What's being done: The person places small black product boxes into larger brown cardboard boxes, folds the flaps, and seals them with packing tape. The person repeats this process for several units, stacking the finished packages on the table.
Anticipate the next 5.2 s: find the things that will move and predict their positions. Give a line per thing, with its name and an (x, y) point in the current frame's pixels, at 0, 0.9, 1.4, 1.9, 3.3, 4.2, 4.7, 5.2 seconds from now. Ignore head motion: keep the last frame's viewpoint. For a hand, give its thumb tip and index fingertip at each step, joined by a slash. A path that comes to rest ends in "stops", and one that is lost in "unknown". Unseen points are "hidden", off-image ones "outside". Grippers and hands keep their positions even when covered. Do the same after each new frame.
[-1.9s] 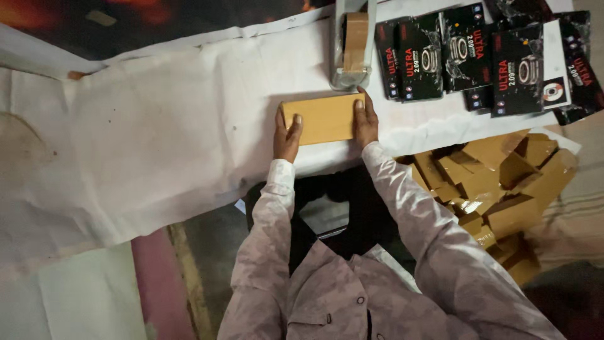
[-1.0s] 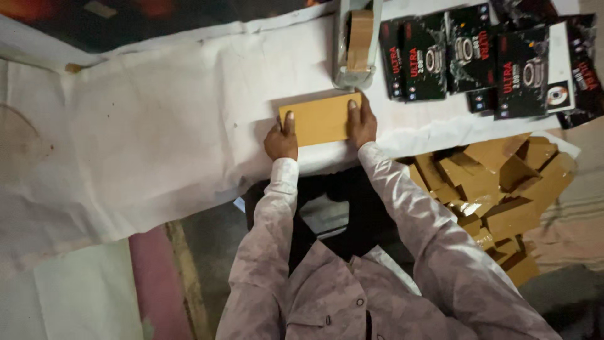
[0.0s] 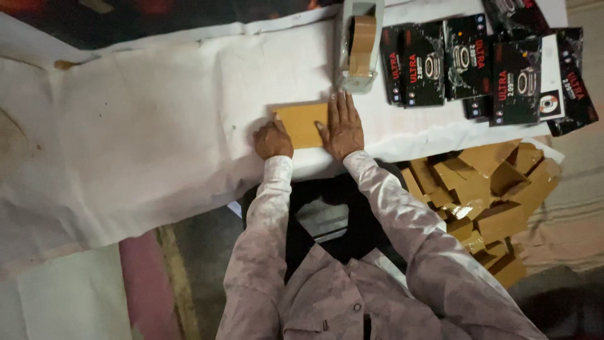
brown cardboard box: (311, 125) (315, 129) (317, 140) (327, 132) (450, 157) (546, 213) (521, 212) (521, 212)
black ULTRA product box: (424, 64) (424, 64) (424, 64) (424, 64) (424, 64) (424, 64) (424, 64) (425, 77)
left hand: (277, 117)/(275, 127) (286, 111)/(278, 115) (285, 121)/(279, 118) (292, 122)/(286, 113) (423, 192)/(419, 181) (219, 200)/(218, 209) (235, 185)/(232, 185) (245, 183)/(241, 182)
right hand: (317, 121)/(334, 94) (295, 130)/(303, 107) (301, 144)/(302, 103) (351, 137)/(365, 126) (442, 206)/(441, 199) (540, 222)/(542, 232) (413, 146)/(418, 140) (400, 107)/(440, 84)

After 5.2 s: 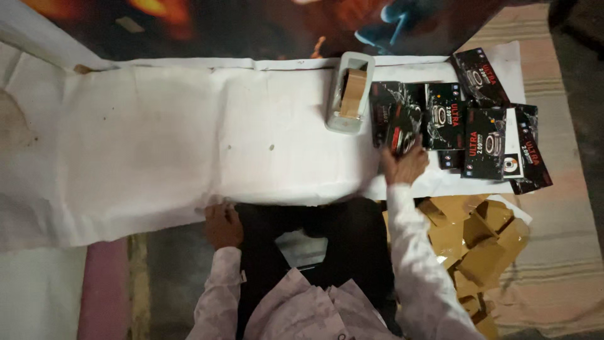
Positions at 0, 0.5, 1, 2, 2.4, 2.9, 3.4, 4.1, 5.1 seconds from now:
black ULTRA product box: (404, 129) (272, 137) (267, 133) (268, 132) (267, 130) (269, 133) (217, 129) (269, 112) (289, 142)
brown cardboard box: hidden hidden hidden hidden hidden (387, 238) (323, 154) (261, 150) (292, 141)
left hand: (230, 206)/(227, 205) (260, 165)/(246, 154) (297, 167)/(276, 140) (295, 163)/(273, 138) (294, 158)/(270, 133) (291, 163)/(271, 136) (245, 157)/(213, 139) (267, 163)/(236, 117) (305, 183)/(303, 149)
right hand: (381, 152)/(416, 137) (279, 155)/(305, 131) (359, 213)/(355, 207) (341, 174)/(344, 164) (343, 189)/(348, 175) (380, 219)/(387, 191) (347, 173)/(345, 153) (287, 137)/(292, 125) (328, 142)/(334, 135)

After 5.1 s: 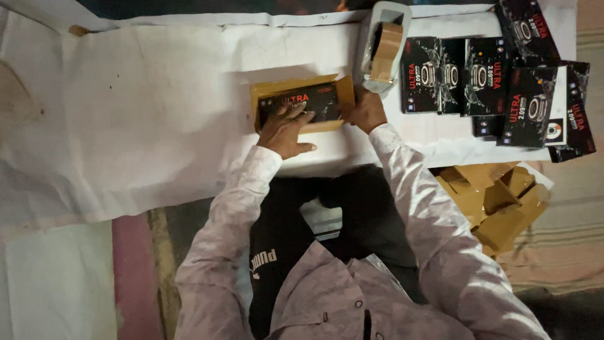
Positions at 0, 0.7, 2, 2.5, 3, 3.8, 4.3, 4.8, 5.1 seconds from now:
black ULTRA product box: (298, 106) (289, 110) (280, 109) (286, 112) hidden hidden hidden hidden hidden
brown cardboard box: (300, 104) (289, 107) (283, 110) (289, 113) (294, 118) (306, 101) stops
strip of brown packing tape: hidden hidden hidden hidden hidden (374, 69) (376, 92) (373, 94) (364, 115)
left hand: (313, 148)/(311, 113) (315, 146)/(312, 127) (271, 120)/(243, 97) (293, 119)/(260, 84) (311, 132)/(303, 101) (356, 131)/(363, 90) (357, 132)/(359, 92) (354, 130)/(362, 91) (352, 132)/(361, 90)
right hand: (339, 106)/(346, 98) (331, 120)/(336, 107) (316, 134)/(313, 124) (317, 141)/(318, 131) (341, 124)/(349, 115) (375, 74)/(385, 78) (372, 102)/(373, 107) (368, 106)/(368, 109) (365, 117)/(367, 119)

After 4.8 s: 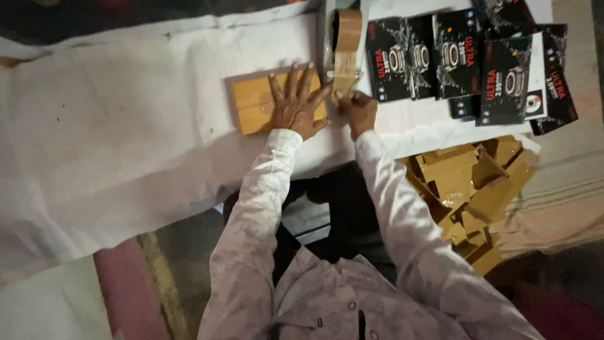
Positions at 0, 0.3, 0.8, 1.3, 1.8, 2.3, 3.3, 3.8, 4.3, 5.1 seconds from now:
brown cardboard box: (277, 101) (277, 103) (278, 103) (279, 103) (277, 102) (275, 99) (279, 107) (289, 109) (289, 117) (293, 112)
strip of brown packing tape: (343, 85) (338, 108) (290, 97) (285, 98) (283, 97) (282, 99) (281, 102) hidden hidden hidden
left hand: (329, 126)/(330, 84) (327, 128)/(329, 84) (299, 123)/(247, 70) (297, 120)/(241, 73) (295, 123)/(244, 72) (285, 127)/(232, 80) (284, 130)/(269, 79) (303, 144)/(266, 109) (303, 151)/(264, 122) (313, 152)/(272, 116)
right hand: (340, 98)/(341, 101) (339, 110)/(341, 111) (290, 102)/(295, 99) (290, 99)/(292, 89) (294, 90)/(310, 64) (263, 95)/(269, 58) (281, 146)/(276, 115) (269, 135)/(283, 97) (268, 136)/(277, 98) (271, 114)/(269, 85)

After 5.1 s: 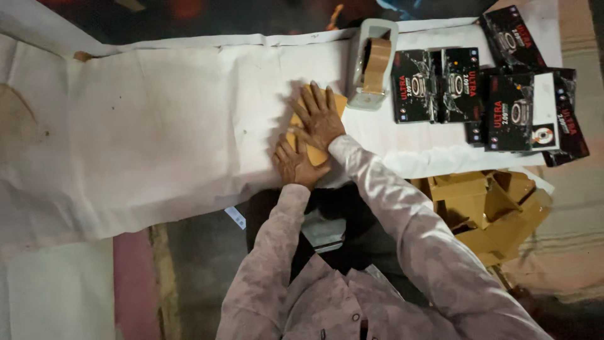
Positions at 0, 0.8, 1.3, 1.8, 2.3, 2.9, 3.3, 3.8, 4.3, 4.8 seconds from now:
brown cardboard box: (316, 126) (300, 108) (295, 140) (285, 146) (296, 130) (304, 122) (307, 117) (312, 115) (312, 132) (312, 134)
left hand: (331, 164)/(296, 126) (310, 148)/(284, 129) (308, 125)/(294, 100) (279, 165)/(269, 119) (279, 144)/(272, 123) (306, 152)/(264, 112) (299, 134)/(258, 108) (299, 138)/(266, 114) (288, 130)/(275, 111) (292, 124)/(277, 113)
right hand: (295, 125)/(296, 98) (278, 106)/(289, 68) (291, 175)/(295, 141) (305, 173)/(314, 122) (321, 140)/(315, 117) (306, 134)/(320, 103) (262, 113)/(272, 93) (264, 111)/(277, 90) (296, 114)/(305, 106) (328, 140)/(349, 125)

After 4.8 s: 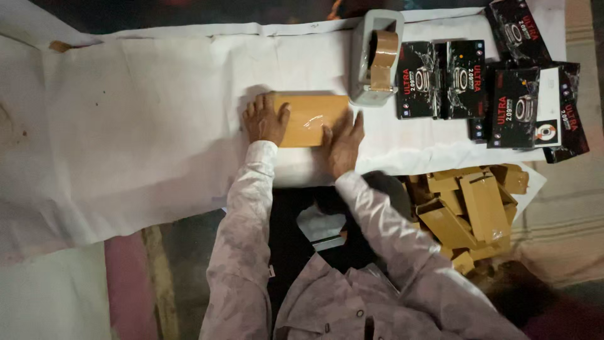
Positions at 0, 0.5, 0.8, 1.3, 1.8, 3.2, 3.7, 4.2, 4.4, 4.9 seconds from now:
brown cardboard box: (309, 120) (297, 113) (297, 120) (310, 137) (314, 156) hidden hidden hidden hidden hidden
left hand: (288, 109)/(272, 98) (302, 131)/(282, 131) (304, 121)/(272, 111) (310, 119)/(276, 112) (317, 145)/(286, 133) (273, 144)/(261, 138) (262, 135)/(240, 131) stops
right hand: (326, 127)/(347, 110) (306, 108)/(318, 82) (324, 130)/(330, 111) (347, 134)/(346, 119) (340, 162)/(352, 152) (421, 173)/(415, 171) (387, 143)/(385, 137) (408, 226)/(407, 228) (408, 214)/(409, 217) (436, 169)/(442, 174)

